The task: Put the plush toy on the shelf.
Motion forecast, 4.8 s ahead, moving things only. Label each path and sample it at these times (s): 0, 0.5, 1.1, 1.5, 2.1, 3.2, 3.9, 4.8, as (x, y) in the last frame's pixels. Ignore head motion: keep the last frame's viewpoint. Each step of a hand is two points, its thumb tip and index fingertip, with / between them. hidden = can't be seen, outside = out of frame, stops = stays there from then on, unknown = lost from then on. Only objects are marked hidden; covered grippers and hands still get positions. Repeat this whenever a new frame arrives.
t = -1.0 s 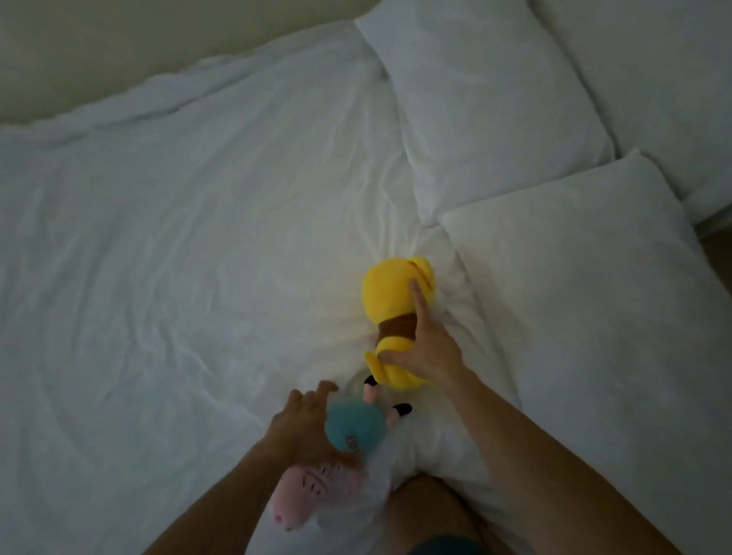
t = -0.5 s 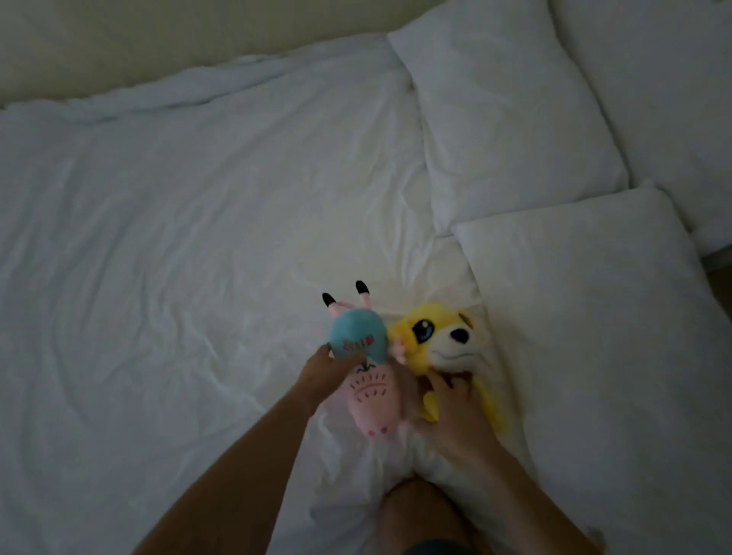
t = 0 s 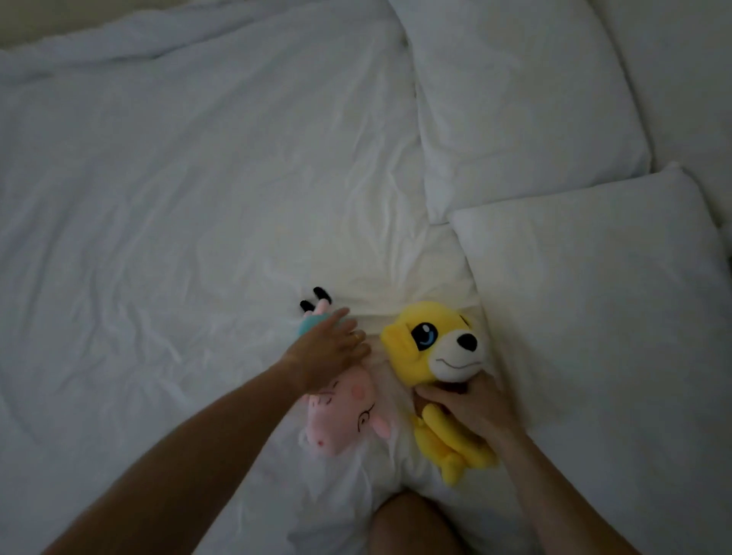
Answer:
pink pig plush in blue shirt: (333, 383) (366, 369) hidden hidden hidden hidden hidden hidden
yellow dog plush: (444, 383) (451, 364) hidden hidden hidden hidden hidden hidden
left hand: (335, 368)/(359, 348) (393, 362)/(339, 360) unknown
right hand: (417, 389)/(443, 380) (420, 364)/(449, 373) unknown

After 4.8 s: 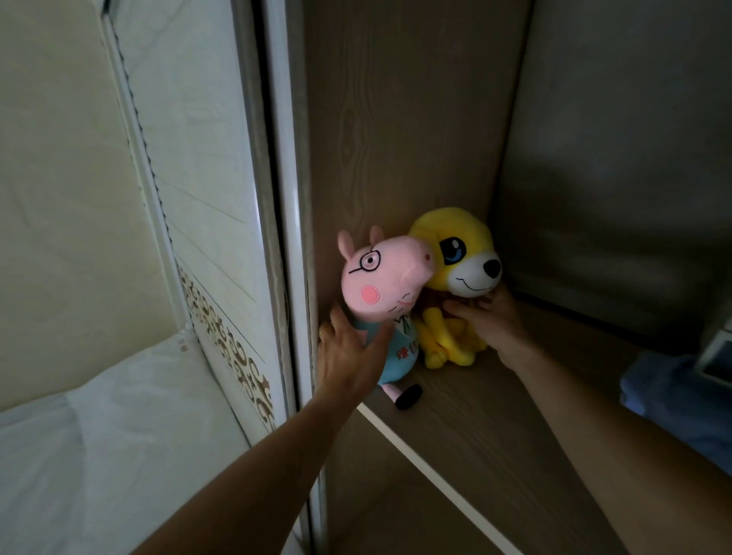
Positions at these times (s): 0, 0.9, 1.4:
left hand: (389, 321)/(338, 298) (365, 327)/(347, 311) (362, 333)/(342, 315)
right hand: (444, 307)/(462, 276) (365, 355)/(401, 301) (363, 358)/(405, 304)

